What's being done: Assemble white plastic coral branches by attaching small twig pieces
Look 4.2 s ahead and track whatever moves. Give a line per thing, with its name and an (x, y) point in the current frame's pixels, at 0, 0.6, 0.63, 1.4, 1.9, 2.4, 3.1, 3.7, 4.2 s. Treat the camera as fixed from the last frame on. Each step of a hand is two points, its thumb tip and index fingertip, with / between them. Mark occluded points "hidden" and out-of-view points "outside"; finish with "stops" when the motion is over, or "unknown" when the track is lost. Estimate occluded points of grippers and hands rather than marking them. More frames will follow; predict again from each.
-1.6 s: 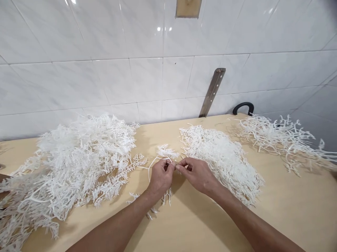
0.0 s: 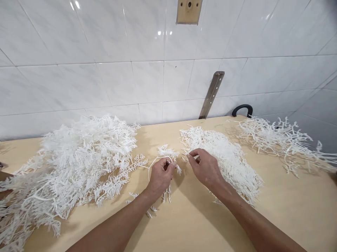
left hand: (176, 162)/(173, 169) (176, 165)/(174, 170) (176, 165)/(174, 170) (174, 162)/(172, 168) (174, 163)/(172, 169) (176, 165)/(174, 172) (175, 165)/(173, 171) (177, 164)/(176, 169) (181, 168)/(179, 164)
right hand: (189, 157)/(189, 159) (182, 169)/(180, 173) (182, 170)/(180, 173) (189, 164)/(188, 162) (180, 167)/(179, 169) (182, 170)/(180, 176) (183, 170)/(182, 175) (194, 158)/(195, 159) (212, 150)/(207, 148)

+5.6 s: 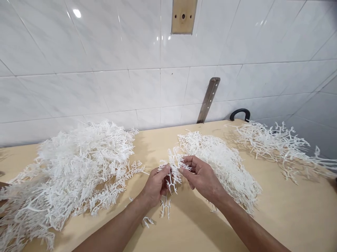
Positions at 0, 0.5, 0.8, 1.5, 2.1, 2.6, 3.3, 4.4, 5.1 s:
left hand: (171, 164)/(171, 177) (169, 166)/(167, 177) (171, 167)/(169, 176) (176, 169)/(176, 173) (182, 173)/(179, 176) (178, 168)/(176, 170) (174, 167)/(174, 173) (183, 174)/(177, 183) (178, 167)/(176, 175)
right hand: (180, 168)/(181, 163) (183, 163)/(182, 164) (184, 163)/(183, 164) (188, 159)/(188, 160) (186, 161)/(185, 154) (180, 166)/(179, 170) (181, 166)/(182, 170) (180, 163)/(178, 162) (179, 171)/(175, 172)

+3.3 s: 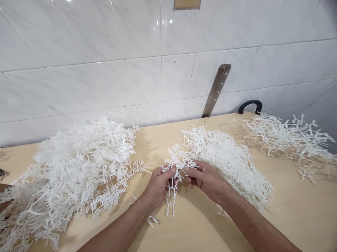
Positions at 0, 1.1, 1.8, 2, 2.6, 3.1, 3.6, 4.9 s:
white plastic coral branch: (175, 168) (172, 174) (171, 173) stops
left hand: (178, 168)/(178, 175) (188, 177)/(181, 186) (182, 169)/(180, 176) (182, 169)/(181, 176) (180, 169)/(181, 175) (183, 172)/(181, 177) (182, 170)/(181, 178) (183, 172)/(179, 183)
right hand: (185, 168)/(186, 172) (185, 164)/(181, 162) (183, 171)/(179, 172) (184, 169)/(181, 171) (183, 165)/(181, 171) (180, 169)/(181, 174) (181, 172)/(181, 175) (185, 173)/(185, 175)

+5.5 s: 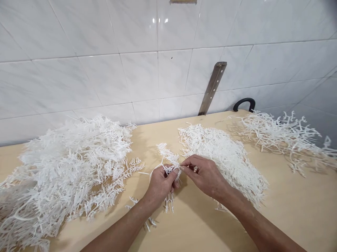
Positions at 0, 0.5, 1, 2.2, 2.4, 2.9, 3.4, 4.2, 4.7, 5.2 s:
small white plastic twig: hidden hidden hidden (201, 153) (186, 160) (178, 168) (177, 167) hidden hidden hidden
right hand: (184, 167)/(182, 170) (186, 167)/(184, 171) (189, 169)/(188, 173) (199, 155)/(197, 154) (191, 159)/(191, 161) (179, 169)/(180, 174) (179, 168)/(179, 173) (184, 168)/(181, 172) (178, 171)/(179, 175) (190, 164)/(189, 167)

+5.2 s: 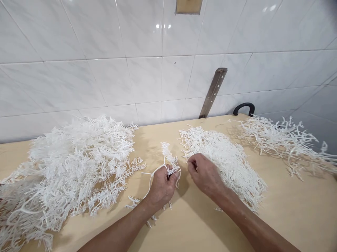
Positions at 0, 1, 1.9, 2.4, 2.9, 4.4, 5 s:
left hand: (180, 172)/(175, 179) (179, 168)/(176, 176) (177, 169)/(173, 178) (177, 167)/(172, 176) (177, 166)/(175, 175) (178, 170)/(175, 177) (176, 171)/(174, 179)
right hand: (191, 164)/(190, 167) (181, 169)/(180, 173) (182, 175)/(180, 178) (190, 163)/(192, 167) (187, 159)/(188, 166) (180, 171)/(180, 175) (182, 170)/(180, 175)

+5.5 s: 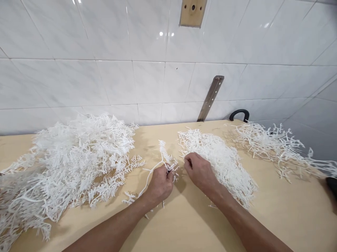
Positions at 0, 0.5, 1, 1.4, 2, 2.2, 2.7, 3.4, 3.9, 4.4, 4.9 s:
small white plastic twig: hidden hidden hidden hidden (192, 156) (196, 156) (174, 169) (176, 167) (178, 169) (177, 175) (174, 172)
left hand: (175, 171)/(173, 176) (176, 165)/(172, 175) (175, 166)/(172, 177) (174, 167)/(170, 175) (173, 164)/(170, 173) (173, 164)/(170, 174) (174, 164)/(171, 174) (172, 163)/(171, 171) (172, 160)/(169, 171) (173, 161)/(170, 172) (174, 162)/(171, 174)
right hand: (188, 162)/(186, 166) (184, 162)/(183, 165) (179, 168)/(176, 171) (179, 171)/(179, 176) (194, 158)/(195, 159) (194, 158)/(193, 157) (176, 171)/(176, 178) (178, 167)/(180, 171) (180, 170)/(184, 171) (176, 170)/(179, 178) (175, 171)/(178, 176)

